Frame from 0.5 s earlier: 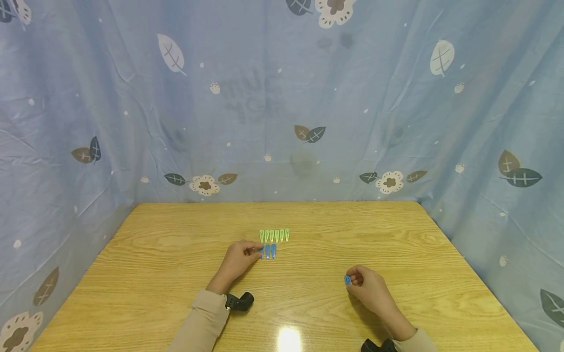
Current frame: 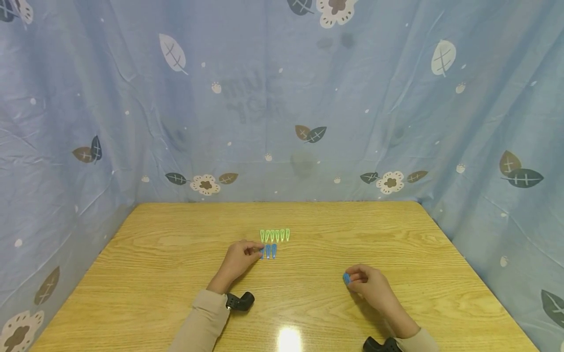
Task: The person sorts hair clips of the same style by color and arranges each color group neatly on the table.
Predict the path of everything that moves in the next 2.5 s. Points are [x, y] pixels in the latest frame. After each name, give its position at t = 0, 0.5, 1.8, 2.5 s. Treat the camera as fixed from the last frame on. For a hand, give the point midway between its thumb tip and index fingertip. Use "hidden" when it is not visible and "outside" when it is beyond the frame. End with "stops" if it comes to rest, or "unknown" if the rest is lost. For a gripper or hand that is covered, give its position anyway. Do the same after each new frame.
blue hair clip: [347, 279] [340, 280] [284, 250] [281, 251]
right hand: [349, 282] [342, 278] [286, 249] [284, 249]

